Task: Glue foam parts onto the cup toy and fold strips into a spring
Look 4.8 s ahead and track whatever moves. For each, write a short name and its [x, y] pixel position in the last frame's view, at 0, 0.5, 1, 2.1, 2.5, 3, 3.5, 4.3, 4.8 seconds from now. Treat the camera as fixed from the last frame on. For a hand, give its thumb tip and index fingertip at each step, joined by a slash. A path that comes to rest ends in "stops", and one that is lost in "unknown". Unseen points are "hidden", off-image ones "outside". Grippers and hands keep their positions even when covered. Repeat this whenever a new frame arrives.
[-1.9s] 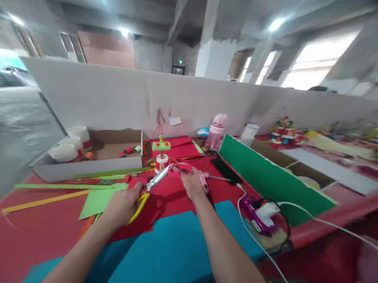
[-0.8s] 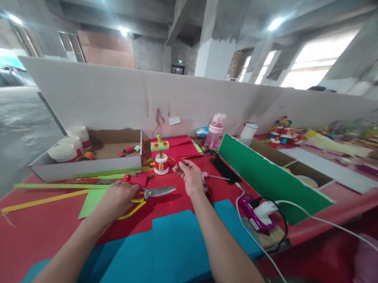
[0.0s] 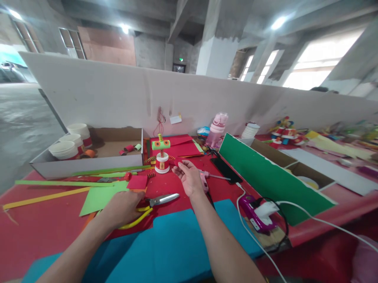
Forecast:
pink hot glue gun: [204, 177] [204, 177] [204, 177] [200, 175] [202, 175] [198, 170] [191, 173] [188, 176] [187, 177]
small red foam piece: [178, 165] [165, 166] [162, 168] [158, 172] [156, 171] [155, 171] [162, 174] [163, 176] [164, 177]
left hand: [145, 207]/[141, 205] [152, 162]/[156, 169] [156, 167]/[157, 171] [156, 170]/[155, 173] [155, 170]/[153, 173] [154, 169]/[152, 171] [156, 176]/[159, 179] [158, 178]/[162, 181] [160, 178]/[163, 180]
right hand: [179, 163]/[183, 162] [168, 169]/[169, 170] [168, 170]/[168, 172] [202, 175]/[207, 179] [206, 183]/[206, 183] [199, 174]/[197, 181] [189, 183]/[184, 183] [188, 184]/[189, 193] [188, 184]/[190, 193]

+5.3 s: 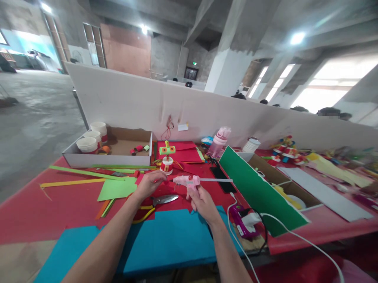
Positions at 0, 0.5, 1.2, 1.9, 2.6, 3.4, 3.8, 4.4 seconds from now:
pink hot glue gun: [188, 182] [189, 182] [189, 181] [191, 181] [189, 182] [206, 174] [207, 178] [210, 177]
small red foam piece: [169, 178] [169, 179] [169, 178] [169, 178] [169, 179] [167, 177] [166, 157] [163, 137]
left hand: [165, 179]/[168, 182] [165, 179]/[168, 182] [165, 179]/[168, 183] [165, 180]/[167, 183] [164, 179]/[167, 182] [163, 176]/[165, 178] [163, 158]/[163, 159] [163, 136]/[160, 137]
right hand: [190, 188]/[189, 195] [190, 188]/[191, 196] [190, 187]/[190, 193] [191, 186]/[192, 193] [190, 188]/[190, 196] [202, 176]/[205, 183] [207, 179]/[212, 185] [171, 141]/[172, 141]

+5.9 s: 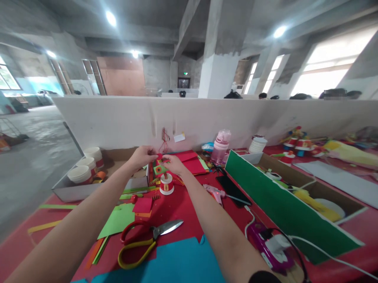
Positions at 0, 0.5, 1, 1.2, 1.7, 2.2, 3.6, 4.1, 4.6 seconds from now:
right hand: [159, 163]/[158, 161] [160, 163]/[161, 160] [161, 163]/[162, 161] [162, 162]/[162, 161] [163, 162]/[165, 161] [163, 162]/[165, 162] [168, 160]/[167, 158] [189, 174]/[186, 178] [179, 187]/[177, 195]

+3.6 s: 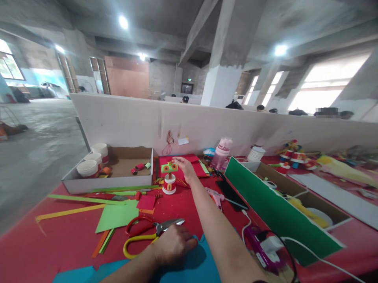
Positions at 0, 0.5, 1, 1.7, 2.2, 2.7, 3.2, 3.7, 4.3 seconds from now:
red foam roll: [141, 167] [141, 167] [141, 167] [141, 167] [141, 167] [141, 167] [141, 167] [142, 165] [154, 184]
left hand: [193, 248]/[190, 249] [192, 241]/[191, 245] [168, 163]/[165, 155] [174, 162]/[172, 161] [174, 162]/[172, 162] [172, 157]/[174, 151] [137, 160]/[133, 161] [142, 167]/[141, 163] [158, 190]/[155, 177]
right hand: [174, 160]/[173, 159] [194, 175]/[190, 179] [184, 186]/[181, 195] [181, 186]/[178, 194] [180, 186]/[178, 195] [180, 186]/[178, 195] [170, 192]/[169, 202] [169, 193]/[169, 203] [175, 186]/[172, 189]

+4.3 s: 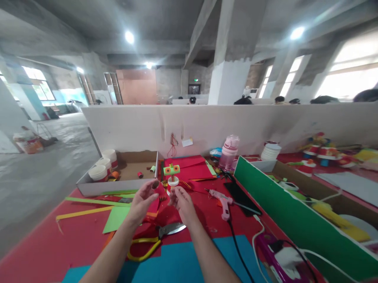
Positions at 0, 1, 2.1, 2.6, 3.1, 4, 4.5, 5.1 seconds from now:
paper cup robot toy: [172, 179] [172, 179] [172, 179] [172, 179] [173, 180] [172, 178] [146, 186] [140, 185]
red foam roll: [153, 187] [162, 195] [164, 197] [192, 184] [195, 184] [198, 187] [182, 194] [179, 199]
left hand: [157, 193]/[155, 180] [160, 200]/[162, 191] [161, 202]/[164, 197] [166, 191]/[161, 181] [173, 186]/[167, 178] [176, 183]/[169, 176] [138, 182]/[143, 182] [130, 184]/[134, 185]
right hand: [175, 189]/[172, 192] [164, 200]/[164, 187] [162, 201]/[163, 190] [191, 183]/[195, 182] [194, 184]/[194, 182] [196, 183]/[195, 183] [181, 198]/[183, 191] [221, 202]/[223, 199]

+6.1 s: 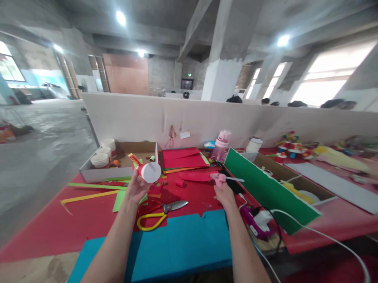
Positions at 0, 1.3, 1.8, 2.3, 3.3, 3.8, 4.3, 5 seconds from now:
pink hot glue gun: [219, 178] [209, 126] [214, 137] [209, 106] [199, 134] [197, 176] [270, 153] [188, 182]
paper cup robot toy: [146, 171] [148, 171] [149, 171] [150, 171] [148, 171] [150, 173] [160, 177] [150, 171]
long red foam strip: [194, 177] [188, 157] [193, 168] [192, 148] [174, 172] hidden hidden hidden
left hand: [138, 168]/[145, 168] [140, 169]/[145, 169] [139, 169]/[140, 177] [140, 169]/[139, 179] [139, 170]/[141, 176] [140, 170]/[149, 168] [156, 174]/[159, 176] [140, 170]/[149, 167]
right hand: [214, 185]/[214, 183] [204, 126]/[203, 130] [208, 142]/[207, 145] [207, 107]/[207, 105] [195, 140]/[192, 144] [195, 180]/[190, 187] [268, 160]/[256, 160] [183, 189]/[178, 189]

